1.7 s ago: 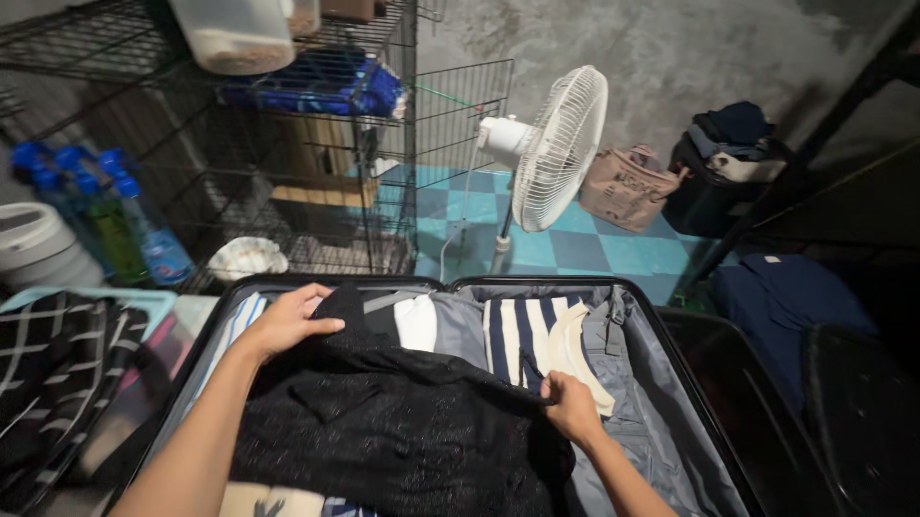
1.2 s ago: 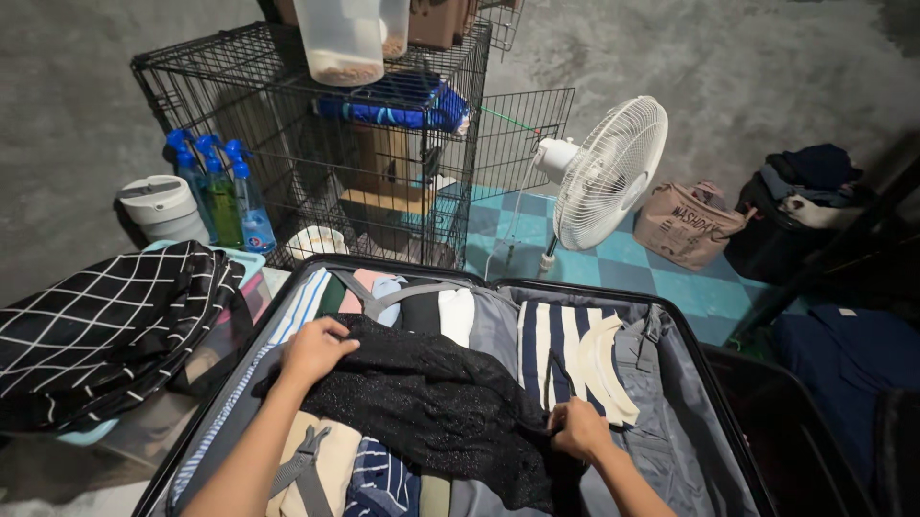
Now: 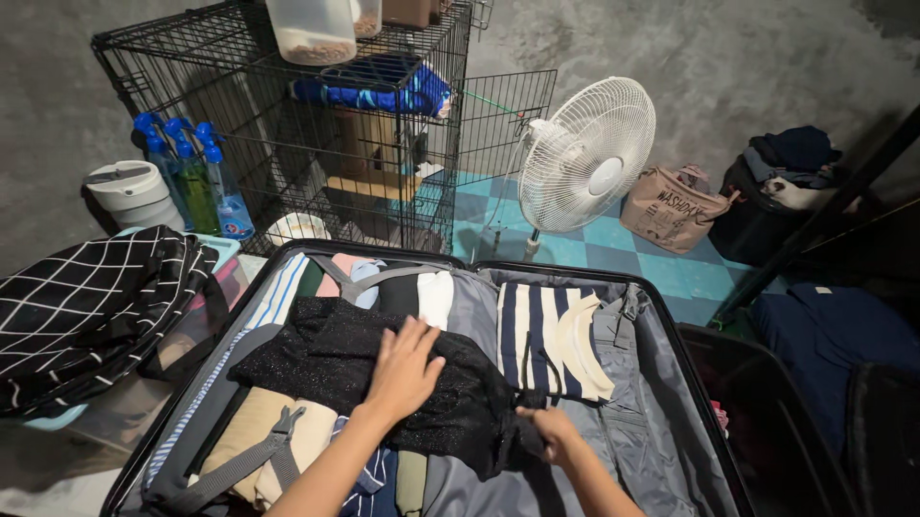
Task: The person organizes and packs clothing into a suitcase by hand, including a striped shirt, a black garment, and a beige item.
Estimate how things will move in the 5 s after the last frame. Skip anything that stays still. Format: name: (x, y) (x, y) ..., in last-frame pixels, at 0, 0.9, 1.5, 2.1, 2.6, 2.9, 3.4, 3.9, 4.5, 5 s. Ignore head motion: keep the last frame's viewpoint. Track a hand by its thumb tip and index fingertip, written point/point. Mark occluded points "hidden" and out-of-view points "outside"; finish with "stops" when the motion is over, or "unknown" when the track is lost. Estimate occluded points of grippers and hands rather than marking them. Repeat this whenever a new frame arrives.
black sparkly garment: (385, 381) (323, 362) (331, 365) (346, 351) (354, 311) (460, 301) (557, 306) (557, 327) (553, 337) (547, 346)
left hand: (440, 360)/(432, 325) (303, 330)/(317, 315) (303, 336)/(295, 307) (295, 350)/(292, 357) (366, 274)/(375, 277) (421, 269)/(427, 275) (517, 295)/(539, 313) (527, 314)/(523, 302) (525, 337)/(511, 298) (512, 295)/(500, 284)
right hand: (516, 408)/(517, 418) (353, 314)/(352, 306) (347, 318)/(356, 311) (259, 371)/(296, 330) (355, 314)/(356, 302) (498, 274)/(480, 268) (606, 295)/(590, 285) (602, 335)/(586, 325) (601, 367)/(607, 364) (595, 316)/(607, 319)

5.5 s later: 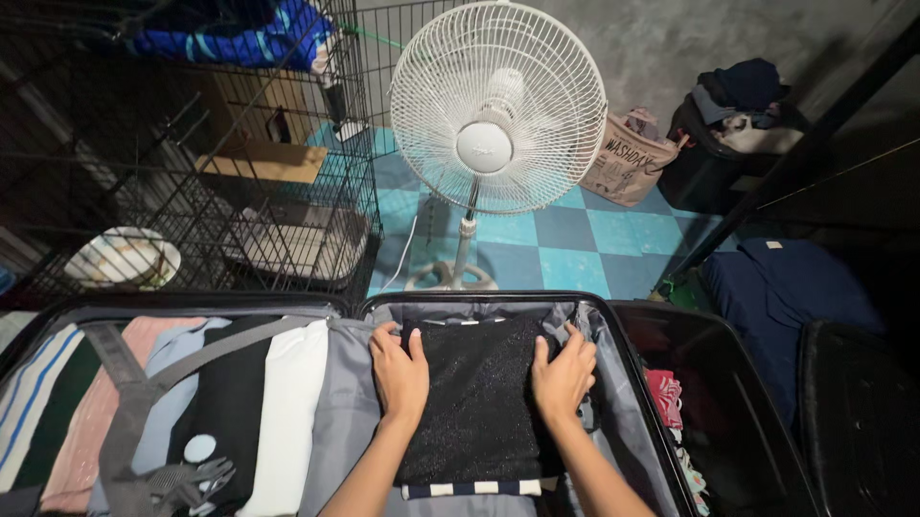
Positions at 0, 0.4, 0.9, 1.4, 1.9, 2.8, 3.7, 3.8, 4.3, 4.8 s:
black sparkly garment: (477, 399) (474, 393) (478, 395) (469, 386) (481, 380) (491, 388) (477, 386) stops
left hand: (414, 333)/(394, 329) (439, 414)/(419, 389) (443, 424)/(385, 387) (432, 366)/(408, 363) (453, 385)/(442, 336) (392, 440)/(386, 413) outside outside outside outside
right hand: (539, 338)/(572, 325) (529, 389)/(558, 402) (546, 399)/(583, 405) (519, 384)/(544, 383) (458, 395)/(472, 349) (452, 421)/(453, 410) outside outside outside outside/(260, 508)

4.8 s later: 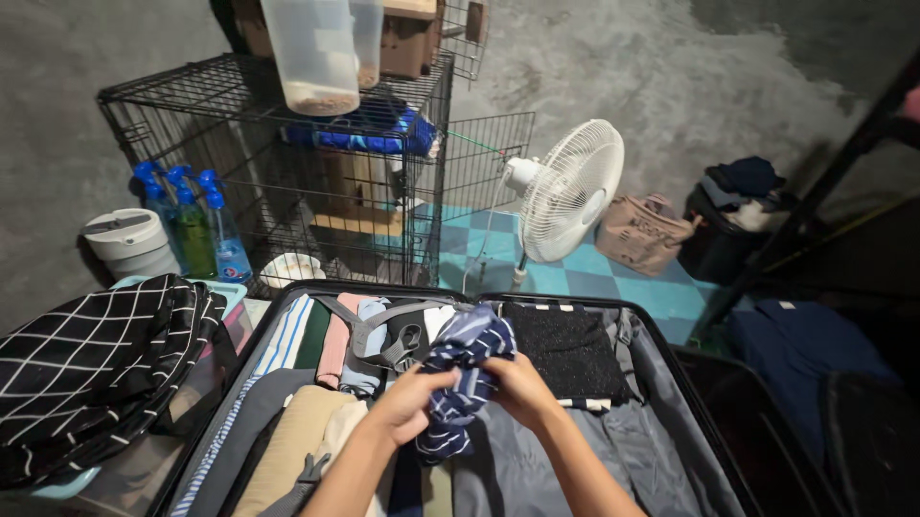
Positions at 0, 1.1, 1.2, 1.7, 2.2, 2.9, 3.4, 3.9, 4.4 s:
navy garment with thin white stripes: (463, 373) (413, 349) (411, 350) (422, 370) (399, 398) (418, 433) (425, 368) (409, 388) (395, 396)
left hand: (453, 377)/(462, 368) (392, 337)/(397, 325) (386, 335)/(396, 325) (401, 377)/(397, 329) (386, 335)/(400, 312) (429, 409)/(438, 372) (413, 315)/(427, 325) (362, 328)/(393, 343) (356, 338)/(378, 346)
right hand: (479, 358)/(471, 353) (452, 374)/(466, 351) (452, 366)/(454, 361) (473, 347)/(466, 348) (406, 359)/(392, 350) (463, 401)/(467, 392) (469, 380)/(459, 378) (454, 365)/(445, 346) (460, 387)/(449, 388)

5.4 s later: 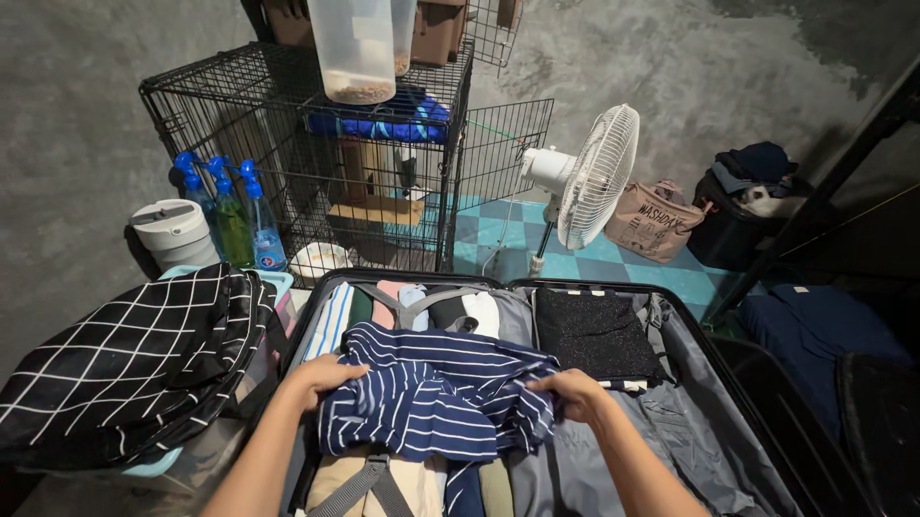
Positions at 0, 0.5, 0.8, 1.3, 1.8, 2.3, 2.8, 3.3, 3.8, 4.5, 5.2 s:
navy garment with thin white stripes: (434, 393) (443, 410) (437, 411) (437, 406) (438, 407) (446, 398) (445, 396) (437, 392) (448, 395) (413, 402) (414, 403)
left hand: (368, 367)/(344, 360) (356, 371)/(334, 346) (385, 483)/(423, 434) (392, 435)/(397, 425) (389, 383)/(381, 357) (352, 358)/(348, 349) (364, 393)/(379, 375) (324, 359)/(310, 354) (326, 366)/(336, 378) (518, 406)/(523, 385) (578, 443)/(576, 418)
right hand: (531, 380)/(529, 379) (548, 377)/(553, 377) (545, 415)/(550, 426) (553, 434)/(551, 419) (578, 425)/(578, 429) (590, 390)/(606, 384) (436, 431)/(414, 371) (438, 398)/(430, 383) (394, 415)/(385, 402) (576, 482)/(570, 447) (609, 453)/(630, 438)

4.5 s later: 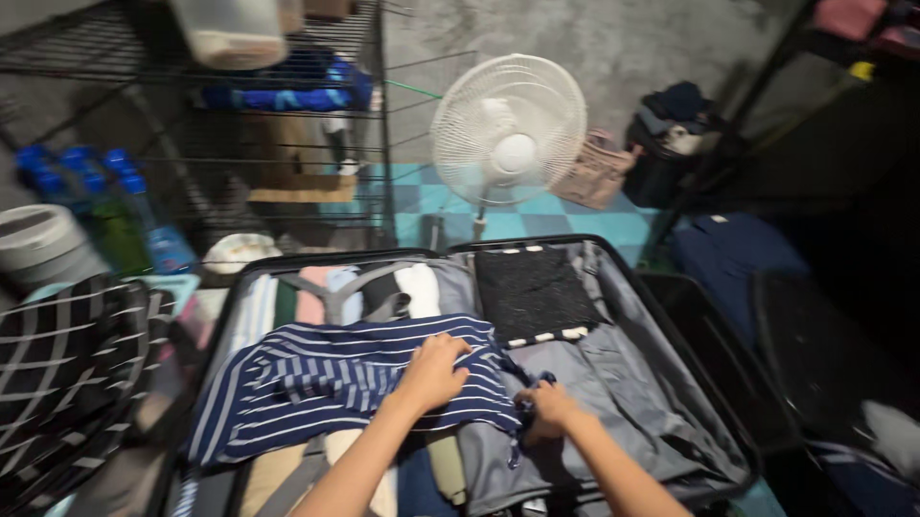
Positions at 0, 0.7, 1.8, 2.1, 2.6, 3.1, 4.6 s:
navy garment with thin white stripes: (359, 385) (372, 381) (360, 378) (347, 373) (286, 383) (280, 381) (547, 287)
left hand: (465, 373)/(468, 352) (530, 397)/(527, 373) (475, 373)/(456, 343) (418, 304)/(433, 313) (268, 370)/(274, 356) (267, 394)/(257, 383) (517, 273)/(526, 279)
right hand: (531, 433)/(523, 401) (561, 400)/(579, 383) (472, 362)/(473, 367) (431, 341)/(432, 312) (322, 353)/(309, 336) (279, 409)/(279, 366) (572, 288)/(550, 281)

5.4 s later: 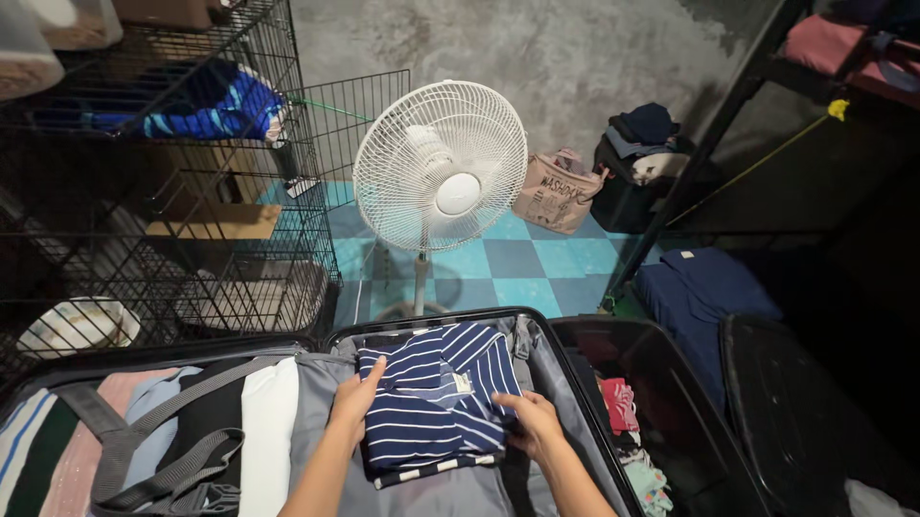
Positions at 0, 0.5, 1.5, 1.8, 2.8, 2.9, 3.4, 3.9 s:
left hand: (385, 363)/(390, 369) (390, 344)/(369, 359) (414, 391)/(400, 352) (402, 392)/(379, 365) outside outside outside/(123, 508) outside
right hand: (499, 402)/(508, 398) (503, 353)/(530, 355) (429, 397)/(433, 361) (434, 396)/(440, 361) outside outside outside/(221, 506) outside

